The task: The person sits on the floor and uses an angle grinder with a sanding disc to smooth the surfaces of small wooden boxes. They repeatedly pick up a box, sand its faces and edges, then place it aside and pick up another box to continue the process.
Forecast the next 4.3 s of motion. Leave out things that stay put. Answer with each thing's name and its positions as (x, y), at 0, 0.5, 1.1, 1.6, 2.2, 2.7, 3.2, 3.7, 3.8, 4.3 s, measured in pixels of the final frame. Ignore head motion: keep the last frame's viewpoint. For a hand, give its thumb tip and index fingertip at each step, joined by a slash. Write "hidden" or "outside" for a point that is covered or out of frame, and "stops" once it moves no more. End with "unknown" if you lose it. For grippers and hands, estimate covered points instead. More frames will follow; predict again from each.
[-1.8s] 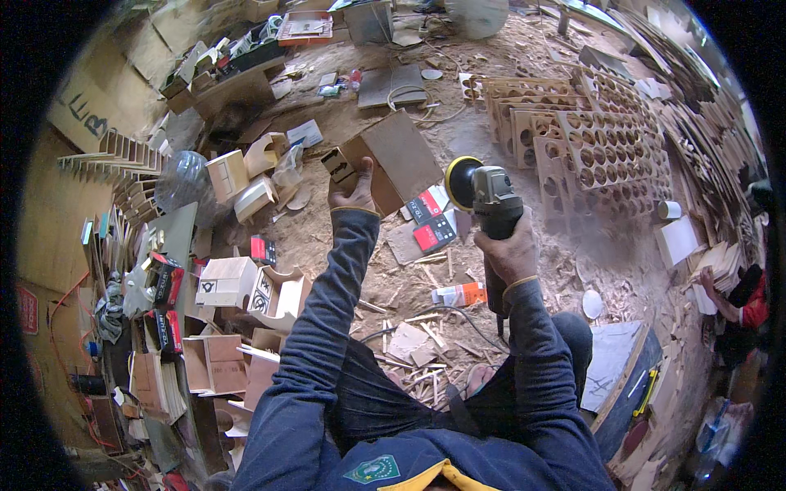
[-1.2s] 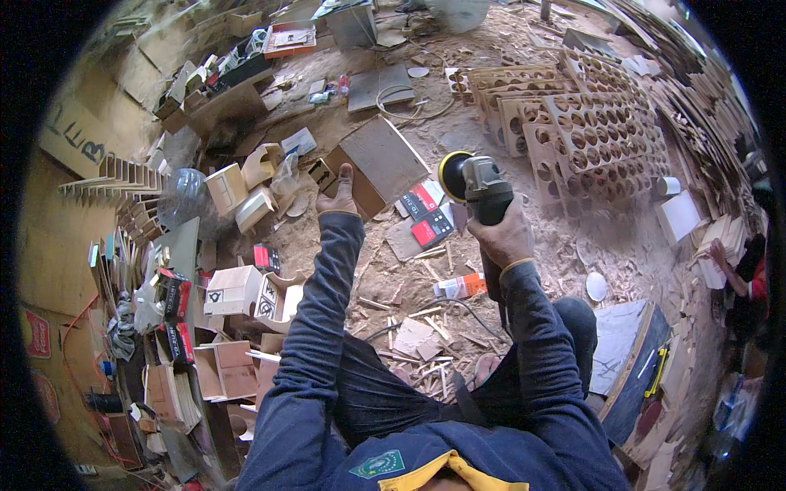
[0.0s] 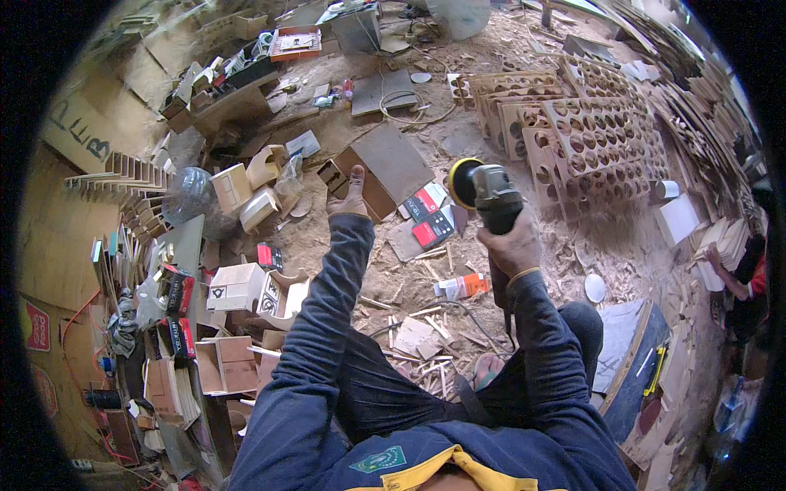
angle grinder with yellow sanding disc: (495, 205) (467, 229) (469, 226) (468, 218) (494, 231) (477, 215) (487, 223) (469, 209) (481, 204) (482, 209)
small wooden box with black arrow print: (381, 171) (389, 176) (406, 195) (412, 205) (390, 181) (417, 212) (398, 191) (416, 227) (420, 226) (403, 199)
left hand: (355, 167)/(340, 170) (335, 168)/(360, 163) (364, 182)/(385, 181) (377, 192)/(398, 189) (333, 172)/(356, 167) (390, 194)/(411, 193) (351, 179)/(374, 175) (380, 191)/(393, 195) (381, 193)/(393, 197) (379, 185)/(380, 187)
right hand: (480, 227)/(507, 210) (455, 258)/(477, 231) (461, 255)/(480, 228) (459, 248)/(480, 221) (485, 260)/(508, 234) (468, 247)/(484, 220) (478, 254)/(497, 228) (463, 240)/(485, 209) (473, 235)/(496, 208) (473, 241)/(492, 213)

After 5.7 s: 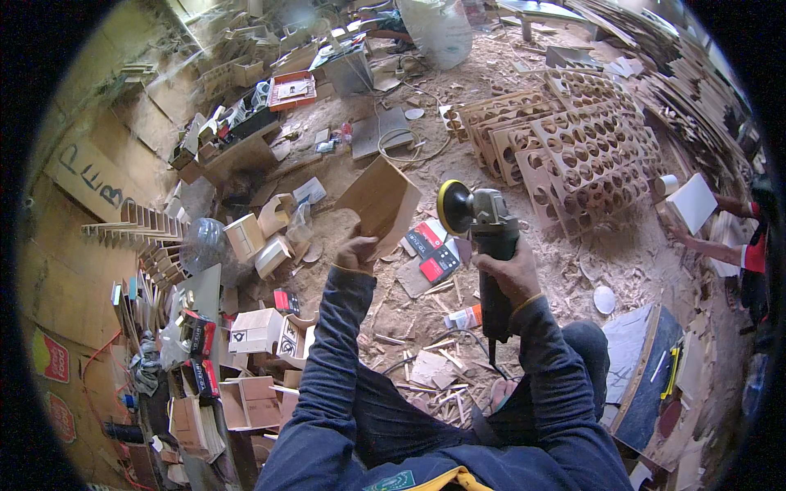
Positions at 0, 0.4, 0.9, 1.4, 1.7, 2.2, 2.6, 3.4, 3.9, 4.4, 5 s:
angle grinder with yellow sanding disc: (491, 231) (470, 239) (481, 236) (476, 233) (469, 233) (468, 237) (495, 232) (494, 232) (485, 235) (467, 240) (489, 232)
left hand: (366, 230)/(369, 214) (349, 223)/(360, 222) unknown
right hand: (475, 259)/(486, 234) (458, 267)/(465, 238) (467, 259)/(475, 237) (462, 259)/(468, 235) (454, 265)/(460, 239) (456, 269)/(463, 243) (477, 254)/(488, 236) (480, 256)/(493, 236) (470, 266)/(480, 241) (453, 279)/(463, 245) (469, 258)/(487, 232)

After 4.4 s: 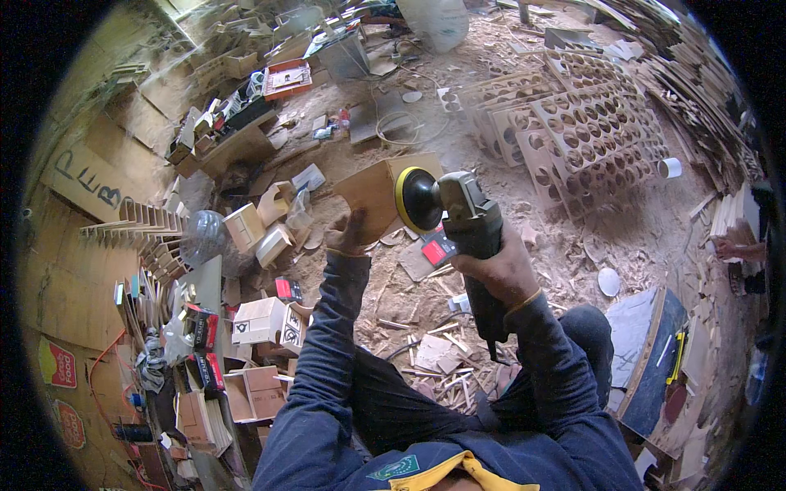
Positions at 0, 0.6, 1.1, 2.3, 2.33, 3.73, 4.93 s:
angle grinder with yellow sanding disc: (469, 221) (491, 212) (495, 211) (526, 239) (522, 238) (480, 217) (471, 228)
small wooden box with black arrow print: (381, 198) (392, 195) (392, 190) (337, 176) stops
small pale wooden box with black recycling logo: (259, 320) (259, 320) (259, 320) (245, 318) (248, 320) (342, 208) (350, 211)
left hand: (354, 212)/(363, 209) (352, 206)/(362, 198) (343, 205)/(363, 193) (268, 308)/(256, 332) (264, 321)/(255, 351) (331, 205)/(330, 209) (337, 207)/(339, 214)
right hand: (455, 261)/(464, 226) (472, 239)/(489, 213) (486, 237)/(501, 216) (522, 260)/(532, 254) (516, 260)/(525, 253) (467, 247)/(488, 217) (464, 259)/(483, 231)

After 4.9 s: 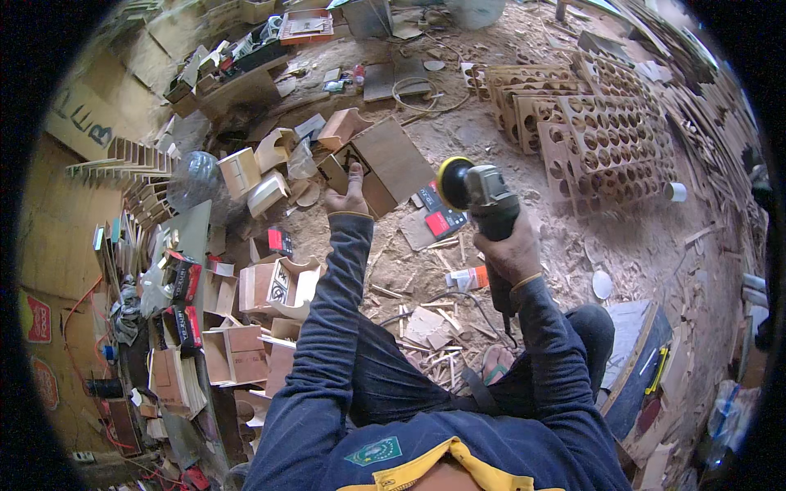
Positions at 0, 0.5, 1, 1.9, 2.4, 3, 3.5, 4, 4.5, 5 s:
angle grinder with yellow sanding disc: (490, 206) (476, 208) (494, 201) (468, 199) (477, 230) (476, 204) (507, 206) (479, 205) (458, 213) (515, 195)
small pale wooden box with black recycling logo: (378, 166) (372, 181) (385, 184) (419, 214) (386, 174) (422, 227) (417, 220) (408, 173) (406, 187) (422, 194)
left hand: (354, 161)/(352, 169) (345, 171)/(345, 187) (356, 171)/(349, 185) (383, 181)/(423, 180) (335, 170)/(359, 164) (390, 175)/(389, 195) (376, 175)/(375, 190) (378, 174)/(377, 171) (368, 172)/(367, 170) (357, 179)/(371, 179)
right hand: (479, 236)/(501, 212) (465, 239)/(490, 210) (479, 226)/(505, 207) (459, 233)/(482, 204) (477, 263)/(497, 231) (465, 237)/(490, 207) (494, 226)/(515, 211) (475, 240)/(495, 211) (455, 244)/(480, 210) (498, 215)/(515, 201)

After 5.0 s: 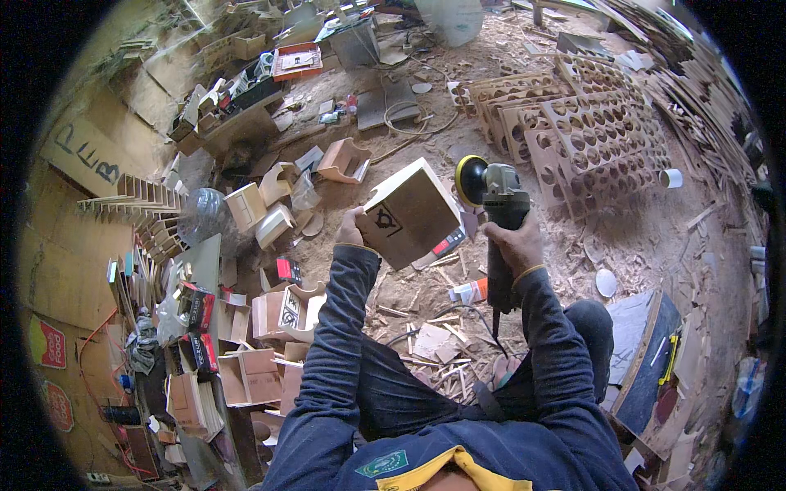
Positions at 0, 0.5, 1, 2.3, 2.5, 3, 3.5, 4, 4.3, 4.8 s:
angle grinder with yellow sanding disc: (504, 205) (465, 209) (489, 218) (468, 201) (456, 200) (503, 213) (522, 228) (519, 237) (501, 230) (449, 221)
small pale wooden box with black recycling logo: (410, 214) (403, 195) (408, 177) (415, 183) (414, 186) (322, 192) (261, 215) (299, 179) stops
small reddish-brown wooden box: (268, 314) (268, 314) (268, 314) (268, 314) (268, 314) (268, 314) (268, 314) (268, 314) (281, 304) (286, 204)
left hand: (354, 205)/(368, 205) (358, 195)/(363, 196) (329, 194)/(345, 186) (342, 195)/(355, 188) (347, 196)/(364, 188) (320, 200)/(340, 189) (278, 206)/(303, 188) (274, 275)/(264, 280) (292, 291)/(287, 296) (276, 198)/(267, 201)
right hand: (490, 226)/(505, 211) (450, 242)/(464, 212) (475, 237)/(481, 229) (455, 234)/(468, 205) (449, 233)/(465, 203) (496, 236)/(506, 222) (510, 245)/(518, 238) (508, 258)/(518, 248) (493, 251)/(502, 242) (440, 255)/(448, 221)

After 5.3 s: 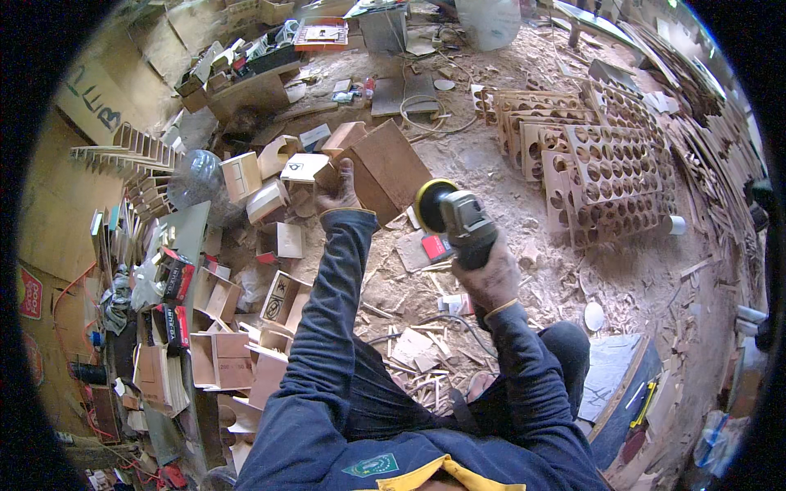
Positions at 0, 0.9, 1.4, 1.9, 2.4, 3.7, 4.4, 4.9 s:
angle grinder with yellow sanding disc: (467, 228) (469, 225) (494, 220) (455, 229) (474, 235) (486, 226) (512, 221) (493, 224)
small reddish-brown wooden box: (384, 171) (397, 169) (402, 171) (389, 190) (389, 185) (424, 210) (440, 238) (440, 239)
left hand: (347, 160)/(334, 162) (354, 160)/(347, 174) (348, 164)/(338, 170) (348, 180)/(348, 195) (324, 173)/(336, 173) (368, 176)/(382, 186) (393, 197)/(397, 209) (394, 197)/(399, 204)
right hand: (458, 259)/(484, 236) (456, 254)/(482, 230) (477, 240)/(499, 223) (448, 256)/(475, 231) (466, 268)/(484, 238) (476, 257)/(493, 231) (496, 243)/(514, 225) (474, 246)/(502, 229)

